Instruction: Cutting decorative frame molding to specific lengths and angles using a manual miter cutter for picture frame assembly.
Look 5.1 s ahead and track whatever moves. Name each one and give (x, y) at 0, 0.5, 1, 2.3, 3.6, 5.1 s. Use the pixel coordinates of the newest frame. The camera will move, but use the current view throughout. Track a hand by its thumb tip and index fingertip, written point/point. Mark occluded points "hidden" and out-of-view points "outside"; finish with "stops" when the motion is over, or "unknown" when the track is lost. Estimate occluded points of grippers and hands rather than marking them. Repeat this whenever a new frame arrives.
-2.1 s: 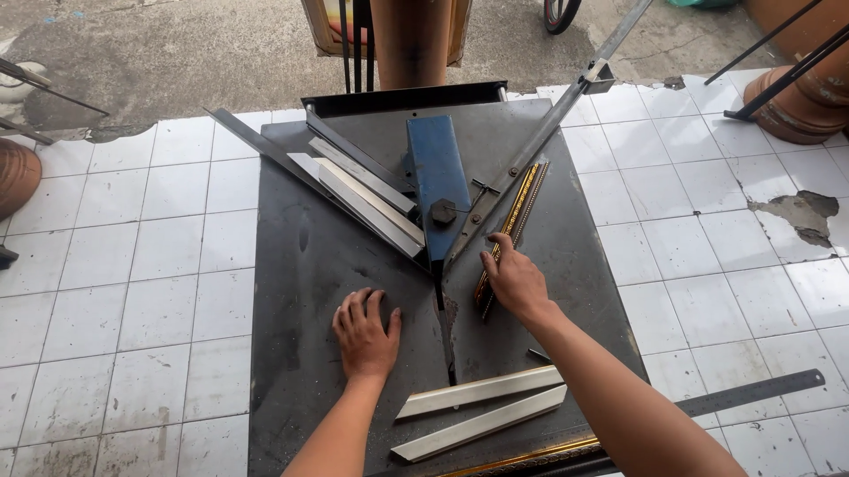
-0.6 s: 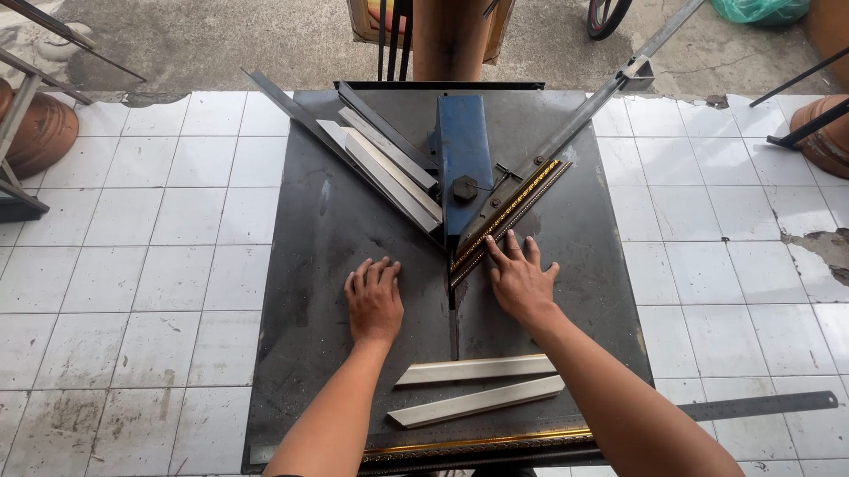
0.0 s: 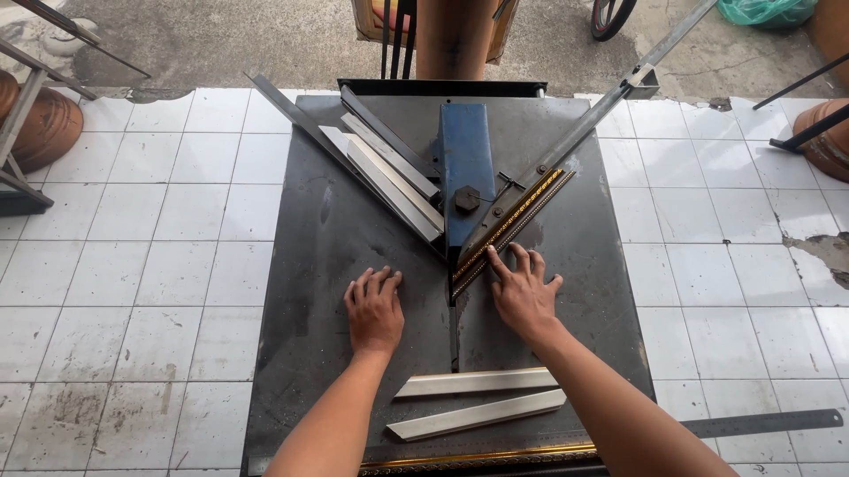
short gold and dark brown molding strip: (513, 231) (510, 205) (511, 214) (516, 239) (512, 232) (514, 248)
left hand: (393, 293)/(399, 278) (391, 262)/(399, 249) (393, 275)/(400, 262) (394, 295)/(400, 281) stops
right hand: (501, 286)/(490, 251) (496, 256)/(487, 222) (496, 268)/(489, 233) (495, 266)/(487, 246) (496, 281)/(493, 247) (486, 279)/(485, 268)

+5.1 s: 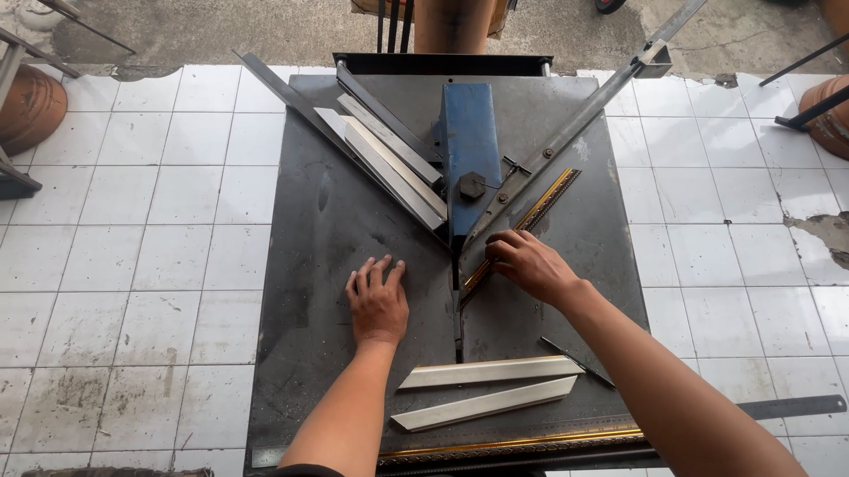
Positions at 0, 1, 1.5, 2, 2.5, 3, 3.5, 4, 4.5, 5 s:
short gold and dark brown molding strip: (519, 235) (517, 218) (515, 218) (514, 198) (514, 188) (519, 225) (520, 220) (519, 210) stops
left hand: (396, 282)/(402, 267) (396, 282)/(402, 266) (395, 282)/(402, 267) (396, 260)/(402, 245) (396, 250)/(402, 236) (397, 275)/(403, 260) stops
right hand: (489, 266)/(488, 255) (497, 267)/(498, 230) (496, 269)/(497, 233) (501, 249)/(495, 213) (500, 242)/(492, 204) (491, 255)/(489, 224) (504, 255)/(498, 242) (500, 255)/(497, 229) stops

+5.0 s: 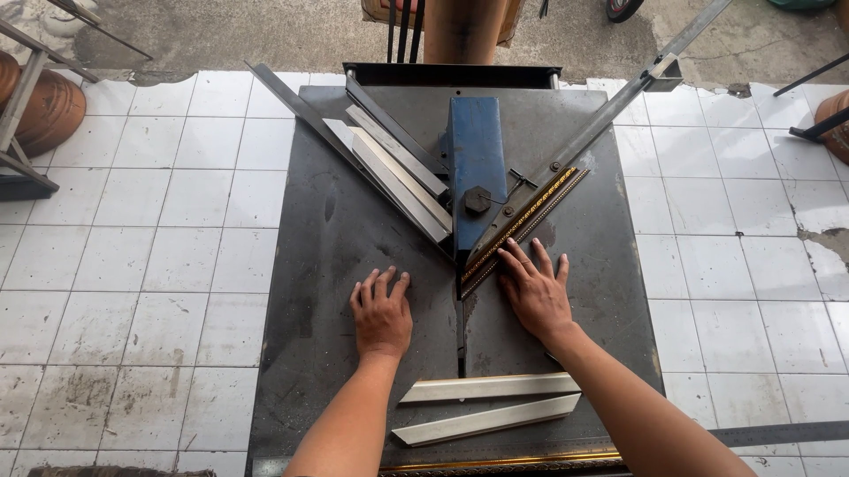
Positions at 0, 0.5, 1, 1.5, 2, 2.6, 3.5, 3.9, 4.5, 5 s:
short gold and dark brown molding strip: (523, 232) (521, 231) (517, 183) (522, 229) (530, 243) (520, 232) stops
left hand: (399, 295)/(407, 279) (399, 293)/(406, 277) (400, 244)/(406, 227) (399, 291)/(406, 275) stops
right hand: (502, 280)/(500, 251) (503, 277)/(498, 250) (501, 228)/(493, 204) (501, 274)/(497, 251) (504, 276)/(503, 265) (498, 270)/(494, 249) (505, 275)/(501, 245) stops

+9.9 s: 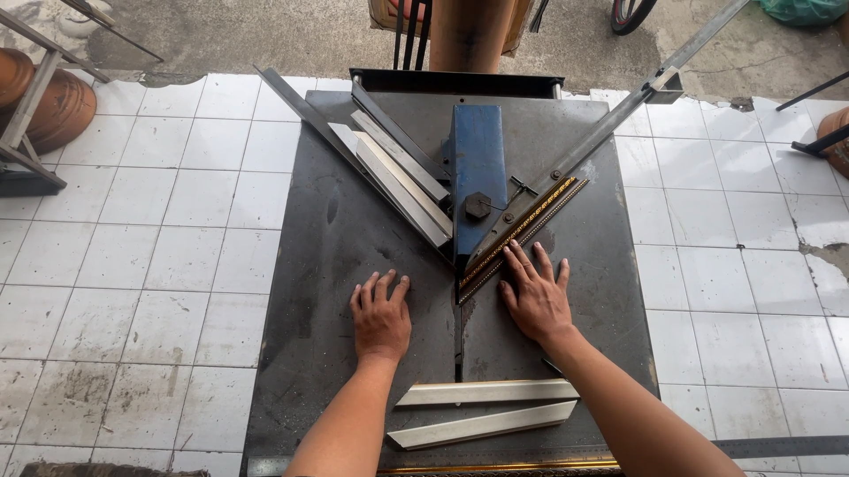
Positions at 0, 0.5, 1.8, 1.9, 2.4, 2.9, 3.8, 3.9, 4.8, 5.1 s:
short gold and dark brown molding strip: (521, 238) (521, 228) (529, 226) (525, 231) (524, 232) (513, 239) (532, 214) (532, 215) (504, 235) (508, 234)
metal sliding length stop: (663, 86) (663, 86) (663, 86) (663, 86) (663, 86) (663, 86) (664, 91) (668, 88) (647, 96) (660, 90)
left hand: (399, 299)/(406, 283) (401, 286)/(407, 270) (534, 264)/(546, 260) (573, 244)/(576, 234) (569, 210)/(559, 205) (563, 222)/(555, 208) (560, 221)/(551, 220) (561, 223)/(550, 219) (526, 234)/(512, 226) (533, 232)/(515, 229)
right hand: (503, 285)/(505, 248) (505, 274)/(504, 237) (516, 274)/(509, 259) (522, 263)/(517, 251) (517, 254)/(518, 257) (602, 221)/(593, 220) (643, 83)/(645, 86) (657, 79)/(648, 87) (640, 72)/(650, 86) (651, 59)/(655, 73)

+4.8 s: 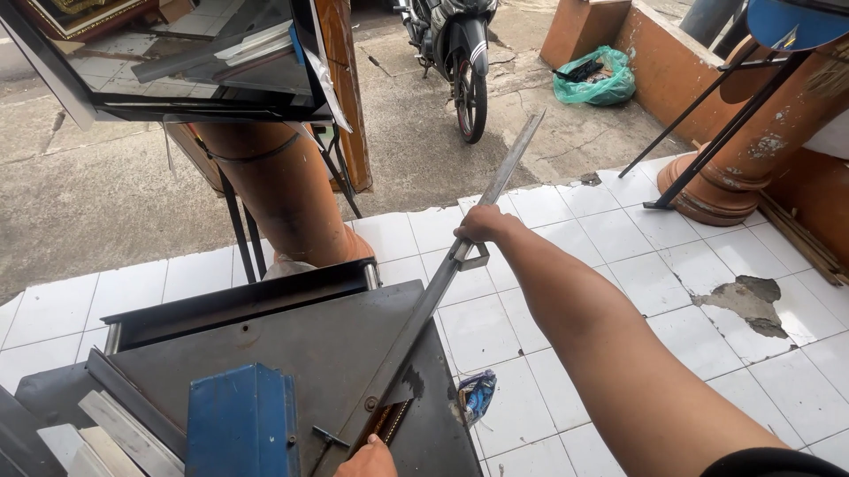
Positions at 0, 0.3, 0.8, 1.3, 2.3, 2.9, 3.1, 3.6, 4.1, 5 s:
short gold and dark brown molding strip: (357, 464) (357, 468) outside outside outside outside outside outside outside outside
metal sliding length stop: (470, 252) (472, 255) (419, 343) (393, 391) (397, 379) (402, 373) (402, 370) (388, 400) (381, 408) (381, 408)
left hand: (383, 456)/(370, 440) (386, 457)/(370, 449) (367, 475)/(373, 428) (377, 471)/(384, 474) (385, 467)/(390, 475) (385, 465)/(389, 471) (384, 466)/(388, 472) outside/(371, 459) outside outside
right hand: (454, 231)/(471, 238) (451, 227)/(463, 235) (399, 325)/(403, 295) (375, 379)/(370, 348) (368, 385)/(390, 349) (387, 358)/(407, 344) (390, 361)/(407, 346) (382, 390)/(398, 371) outside outside

